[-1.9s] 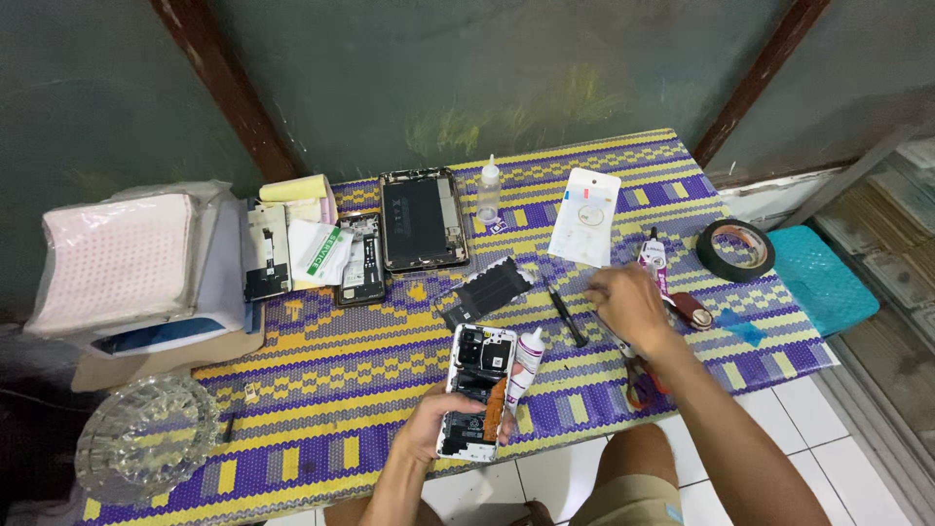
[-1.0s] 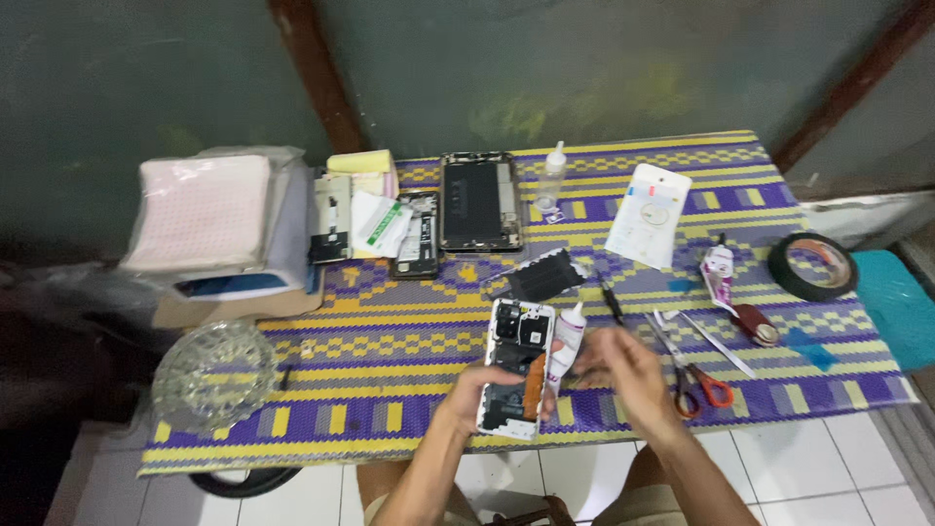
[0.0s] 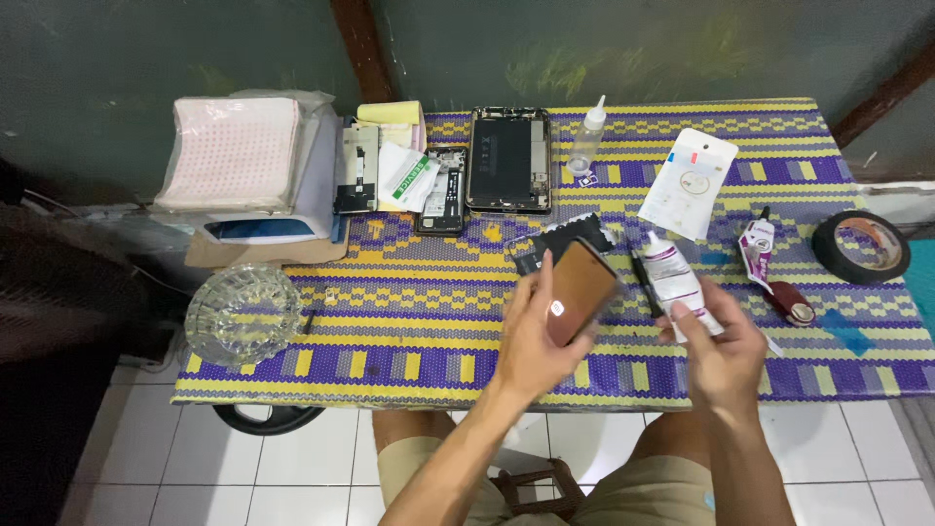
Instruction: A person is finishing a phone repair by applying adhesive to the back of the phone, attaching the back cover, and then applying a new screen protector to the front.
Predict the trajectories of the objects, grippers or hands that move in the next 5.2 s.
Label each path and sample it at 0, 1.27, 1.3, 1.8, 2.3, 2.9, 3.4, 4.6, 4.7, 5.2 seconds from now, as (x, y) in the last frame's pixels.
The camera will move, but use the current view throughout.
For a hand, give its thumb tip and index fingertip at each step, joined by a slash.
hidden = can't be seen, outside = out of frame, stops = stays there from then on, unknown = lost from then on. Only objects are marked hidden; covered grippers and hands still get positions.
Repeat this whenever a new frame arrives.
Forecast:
white smartphone with back cover removed: (579, 292) (560, 299) (560, 299) (560, 302) (561, 301) (561, 297) stops
white and purple glue tube: (678, 286) (658, 325) (657, 325) (665, 335) (657, 333) (651, 333) (650, 333) (654, 336) (655, 335) (662, 335)
left hand: (591, 343)/(548, 266) (520, 289)/(572, 264) (521, 291)/(571, 265) (525, 299)/(571, 269) (527, 301)/(577, 270) (526, 298)/(573, 265) (521, 293)/(575, 264) (518, 283)/(567, 252) stops
right hand: (678, 316)/(690, 290) (716, 297)/(661, 315) (716, 298)/(661, 318) (726, 296)/(660, 345) (706, 288)/(653, 343) (680, 289)/(646, 343) (677, 287)/(645, 341) (676, 287)/(652, 346) stops

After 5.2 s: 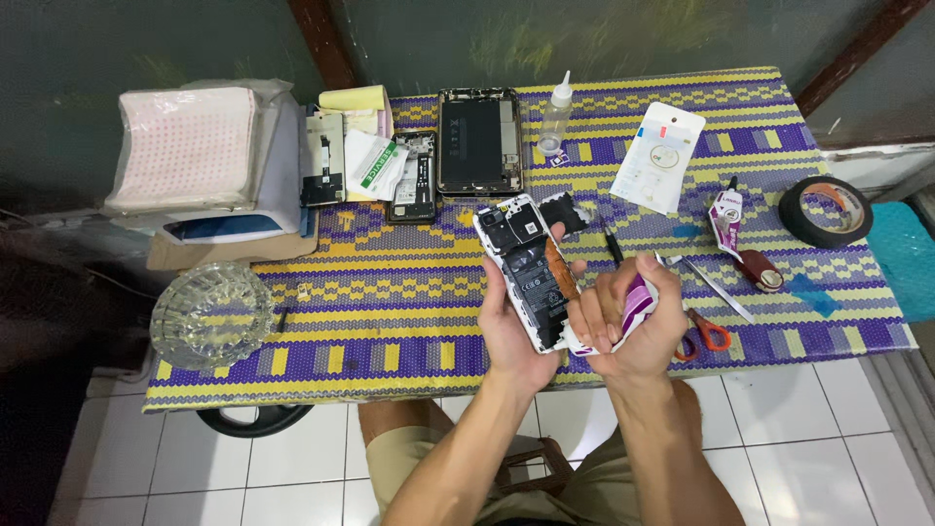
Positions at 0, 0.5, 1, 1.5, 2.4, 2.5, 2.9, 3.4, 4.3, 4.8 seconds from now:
white and purple glue tube: (631, 310) (637, 310) (642, 309) (647, 307) (655, 306) (656, 306) (663, 306) (669, 304) (681, 303) (688, 301)
right hand: (648, 260)/(627, 320) (656, 260)/(634, 321) (659, 262)/(638, 319) (668, 260)/(643, 319) (676, 261)/(654, 316) (679, 260)/(654, 316) (685, 260)/(659, 315) (696, 260)/(668, 314) (709, 259)/(677, 313) (716, 259)/(684, 312)

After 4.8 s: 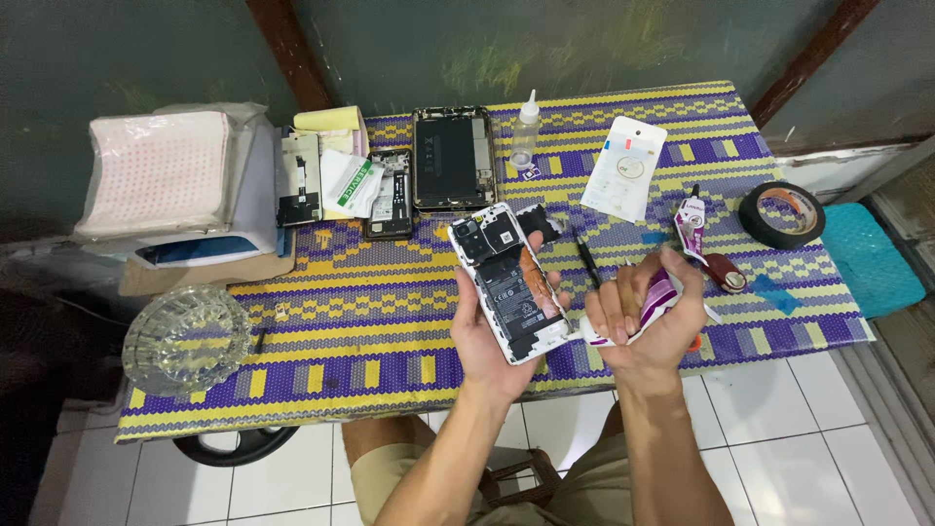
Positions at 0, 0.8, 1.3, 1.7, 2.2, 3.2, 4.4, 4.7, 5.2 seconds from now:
white smartphone with back cover removed: (510, 282) (510, 283) (512, 282) (514, 283) (518, 283) (521, 286) (526, 288) stops
white and purple glue tube: (650, 302) (656, 302) (661, 302) (664, 302) (666, 301) (667, 299) (668, 294) stops
left hand: (461, 276)/(502, 239) (461, 274)/(505, 239) (464, 274)/(507, 238) (466, 274)/(509, 239) (470, 273)/(515, 239) (472, 272)/(525, 242) (477, 272)/(542, 246) stops
right hand: (673, 261)/(647, 313) (678, 260)/(653, 312) (686, 263)/(657, 313) (688, 263)/(661, 316) (690, 262)/(661, 315) (691, 261)/(660, 312) (694, 255)/(663, 308) stops

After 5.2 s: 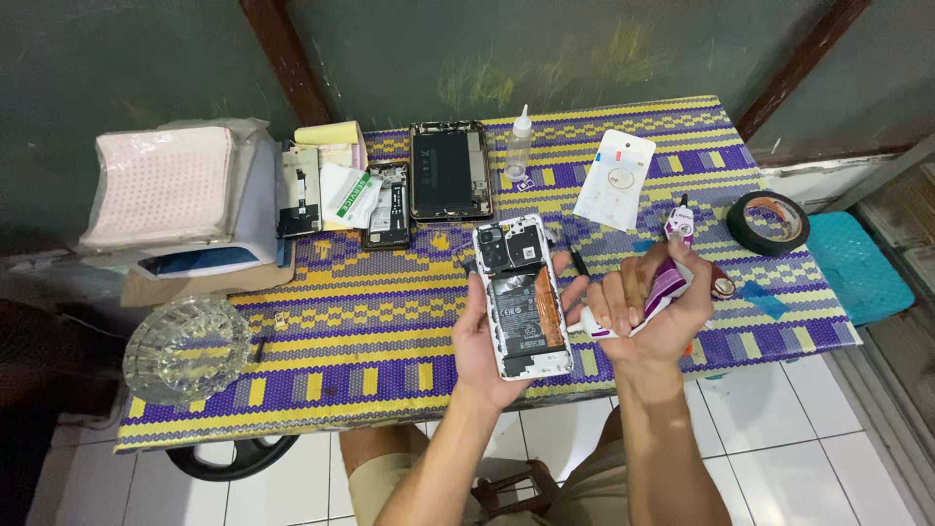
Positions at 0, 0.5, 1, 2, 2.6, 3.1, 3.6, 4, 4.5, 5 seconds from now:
white and purple glue tube: (656, 292) (655, 289) (656, 286) (657, 279) (658, 276) (658, 272) (658, 268) (658, 263) (656, 259) (657, 255)
left hand: (476, 279)/(540, 255) (475, 278)/(543, 256) (477, 278)/(546, 258) (480, 279)/(547, 259) (481, 282)/(549, 261) (481, 280)/(549, 260) (484, 281)/(548, 261) (484, 280)/(549, 259) (485, 279)/(553, 261) (486, 284)/(564, 266)
right hand: (681, 253)/(652, 306) (678, 251)/(650, 304) (678, 249)/(653, 301) (679, 238)/(650, 297) (683, 235)/(655, 292) (684, 230)/(657, 288) (683, 227)/(653, 279) (682, 221)/(654, 278) (682, 218)/(652, 272) (677, 212)/(657, 273)

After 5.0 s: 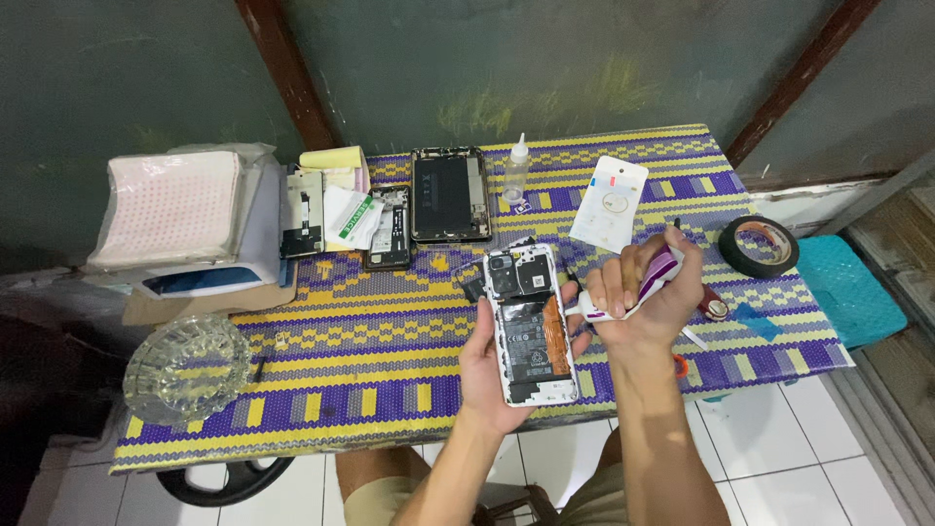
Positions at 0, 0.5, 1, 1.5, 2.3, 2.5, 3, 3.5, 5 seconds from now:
white and purple glue tube: (650, 279) (650, 273) (648, 266) (646, 261) (644, 253) (644, 251) (642, 245) (639, 237) (635, 219)
right hand: (668, 238)/(650, 297) (667, 233)/(648, 290) (665, 225)/(646, 285) (665, 219)/(645, 279) (662, 212)/(647, 269) (661, 210)/(647, 268) (659, 203)/(647, 262) (661, 196)/(643, 254) (654, 174)/(640, 239)

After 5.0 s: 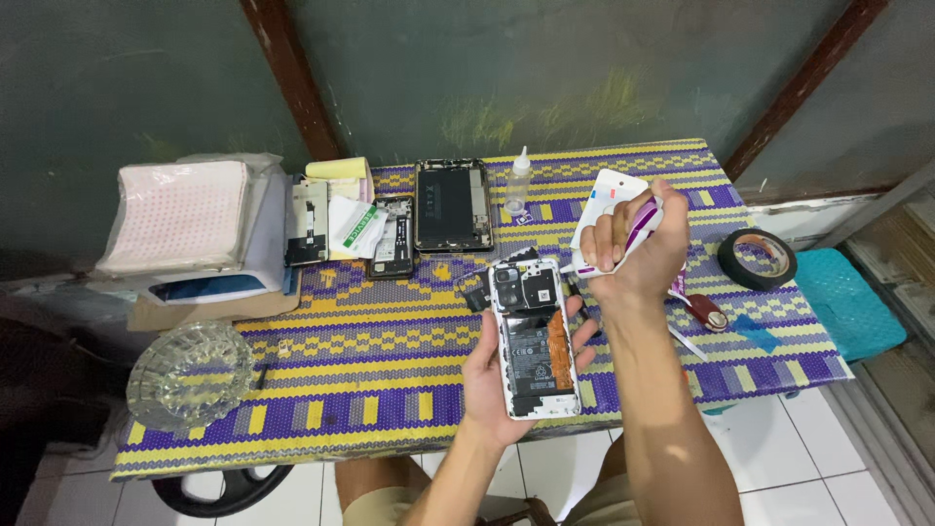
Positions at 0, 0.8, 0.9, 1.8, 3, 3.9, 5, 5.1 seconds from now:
white and purple glue tube: (634, 232) (634, 223) (633, 224) (626, 223) (611, 226) (605, 227) (594, 228) (594, 228)
left hand: (491, 318)/(563, 300) (494, 319)/(565, 302) (494, 321)/(566, 304) (500, 322)/(567, 306) (507, 325)/(569, 308) (511, 325)/(574, 309) (518, 326)/(579, 328) (519, 326)/(577, 323)
right hand: (652, 189)/(640, 251) (655, 179)/(635, 246) (655, 179)/(633, 246) (645, 174)/(633, 241) (628, 175)/(614, 242) (623, 177)/(603, 239) (610, 177)/(597, 242) (609, 178)/(597, 245)

